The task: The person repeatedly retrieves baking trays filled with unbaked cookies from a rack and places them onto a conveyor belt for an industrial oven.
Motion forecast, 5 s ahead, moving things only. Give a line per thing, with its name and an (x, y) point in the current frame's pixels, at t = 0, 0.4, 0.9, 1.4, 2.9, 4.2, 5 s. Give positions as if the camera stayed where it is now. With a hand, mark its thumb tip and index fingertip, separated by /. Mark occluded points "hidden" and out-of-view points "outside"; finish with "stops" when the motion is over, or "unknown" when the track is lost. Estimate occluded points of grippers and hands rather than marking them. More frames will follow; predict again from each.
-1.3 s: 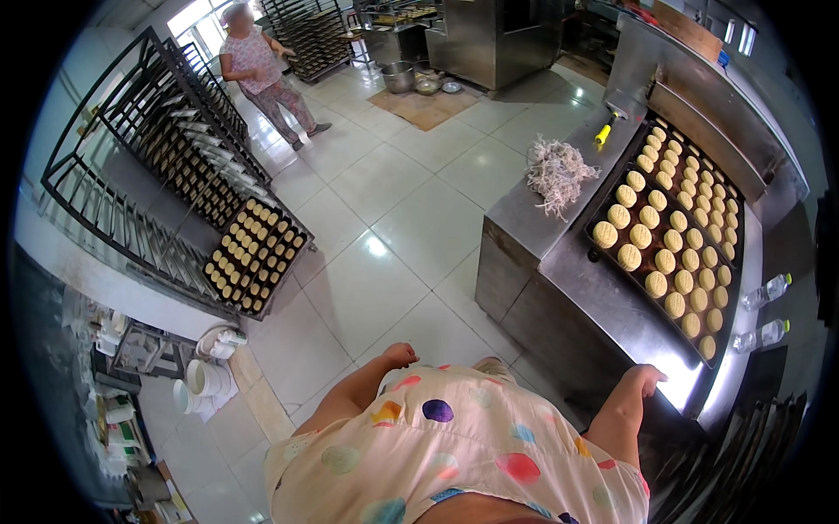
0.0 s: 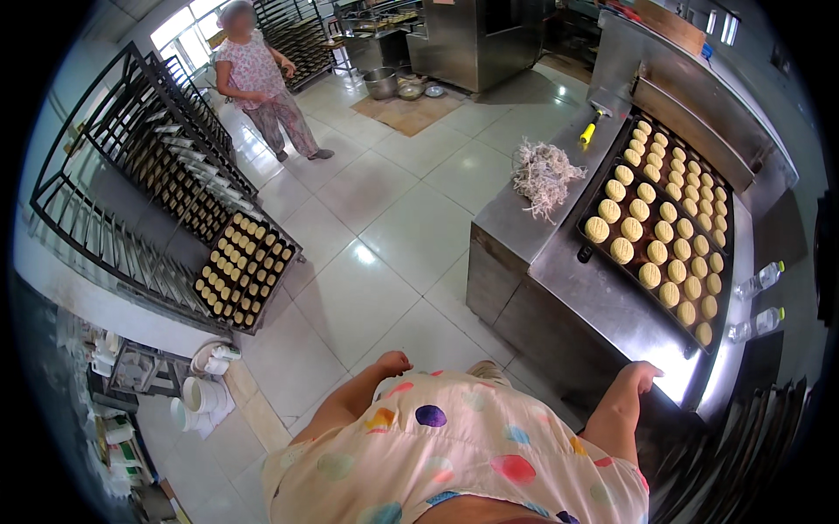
left hand: (413, 367)/(406, 369) (412, 369)/(405, 370) (413, 369)/(406, 369) (414, 368)/(406, 369) (414, 362)/(409, 361) (342, 399)/(338, 405) (286, 356)/(290, 358)
right hand: (662, 374)/(640, 388) (663, 375)/(640, 389) (662, 375)/(639, 389) (660, 376)/(638, 389) (655, 379)/(633, 392) (614, 365)/(608, 371) (365, 249)/(369, 254)

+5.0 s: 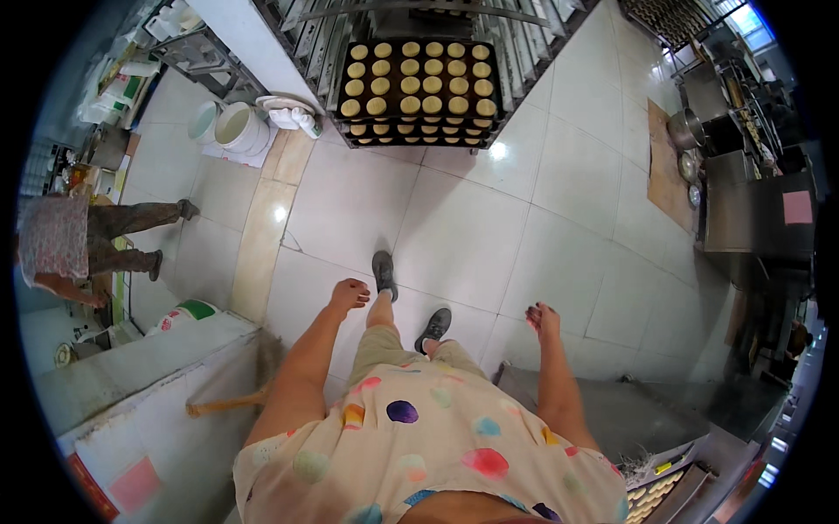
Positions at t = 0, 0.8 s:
left hand: (366, 285)/(367, 286) (358, 136)/(357, 138)
right hand: (540, 303)/(535, 304) (478, 133)/(475, 136)

